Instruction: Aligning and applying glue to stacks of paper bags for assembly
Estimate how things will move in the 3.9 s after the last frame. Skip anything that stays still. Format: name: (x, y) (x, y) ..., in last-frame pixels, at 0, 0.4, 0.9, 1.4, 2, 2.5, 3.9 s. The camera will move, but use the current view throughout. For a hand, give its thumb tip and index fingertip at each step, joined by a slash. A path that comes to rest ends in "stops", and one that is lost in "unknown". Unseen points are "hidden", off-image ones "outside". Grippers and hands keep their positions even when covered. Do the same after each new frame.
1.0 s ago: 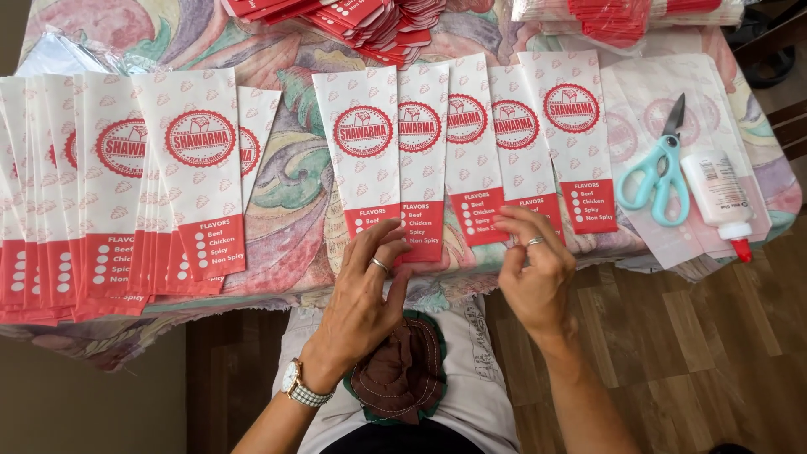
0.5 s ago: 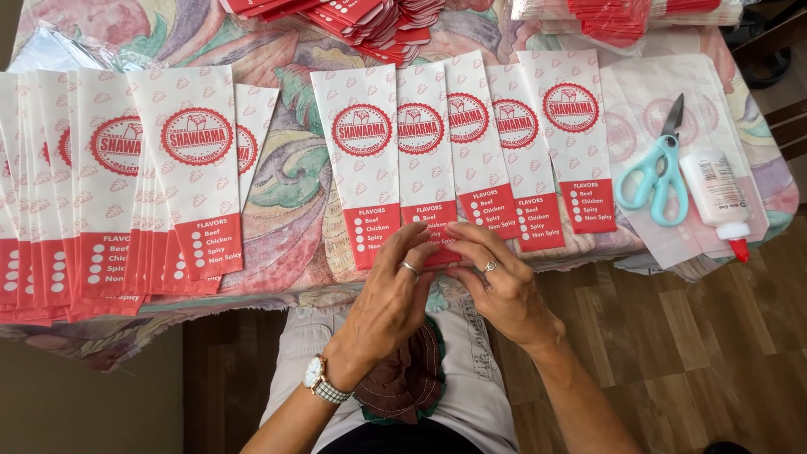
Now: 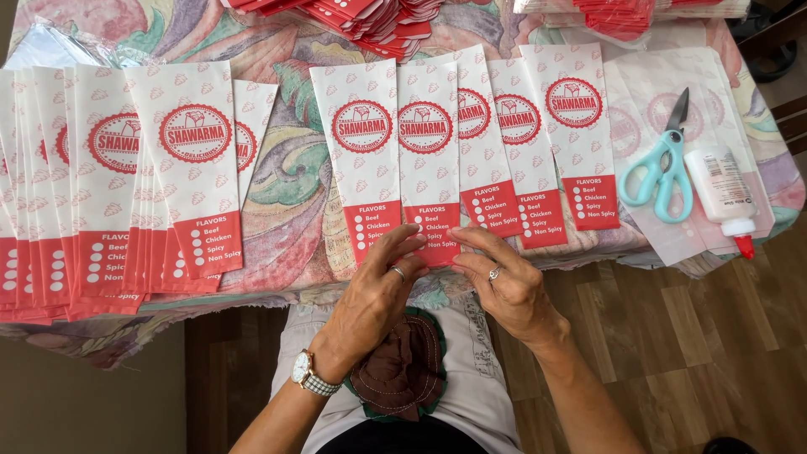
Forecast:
left hand: (423, 266)/(423, 265) (424, 254)/(418, 265) (420, 255)/(413, 240) (443, 254)/(421, 240) (406, 263)/(424, 244) (365, 277)/(361, 258) (348, 256)/(348, 263)
right hand: (453, 261)/(449, 261) (451, 250)/(456, 257) (435, 244)/(454, 233) (451, 242)/(454, 238) (461, 242)/(460, 237) (386, 271)/(382, 257) (384, 257)/(397, 262)

